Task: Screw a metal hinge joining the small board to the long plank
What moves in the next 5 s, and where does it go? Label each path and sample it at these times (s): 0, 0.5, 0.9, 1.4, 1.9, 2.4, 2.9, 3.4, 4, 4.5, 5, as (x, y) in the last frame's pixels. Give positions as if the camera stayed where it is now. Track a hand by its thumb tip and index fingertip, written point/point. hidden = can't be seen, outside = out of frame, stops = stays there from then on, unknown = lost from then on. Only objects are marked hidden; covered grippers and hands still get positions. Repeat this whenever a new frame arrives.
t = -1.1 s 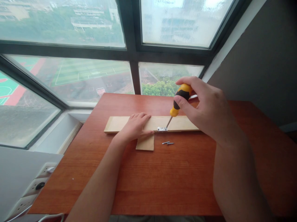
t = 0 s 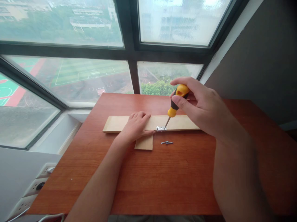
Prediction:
right hand: (176, 97)/(171, 85) (175, 98)/(170, 80) (173, 100)/(167, 82) (173, 100)/(170, 83) (171, 103)/(165, 82) (177, 101)/(167, 79) (175, 100)/(169, 81) (171, 104)/(168, 85) (171, 100)/(167, 82) (173, 99)/(169, 79) (174, 103)/(169, 81)

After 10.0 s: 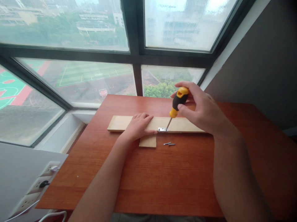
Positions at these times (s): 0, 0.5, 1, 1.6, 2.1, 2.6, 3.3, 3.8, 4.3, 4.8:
right hand: (177, 106)/(174, 87) (175, 103)/(175, 89) (174, 103)/(176, 89) (176, 104)/(176, 84) (175, 102)/(177, 88) (175, 104)/(176, 93) (173, 103)/(180, 87) (176, 100)/(179, 89) (176, 101)/(175, 88) (176, 106)/(173, 89)

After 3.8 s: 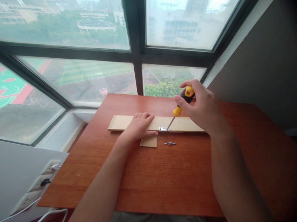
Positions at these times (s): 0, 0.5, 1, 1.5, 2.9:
right hand: (178, 99)/(180, 88) (178, 100)/(177, 87) (178, 105)/(174, 88) (179, 104)/(176, 87) (178, 99)/(179, 85)

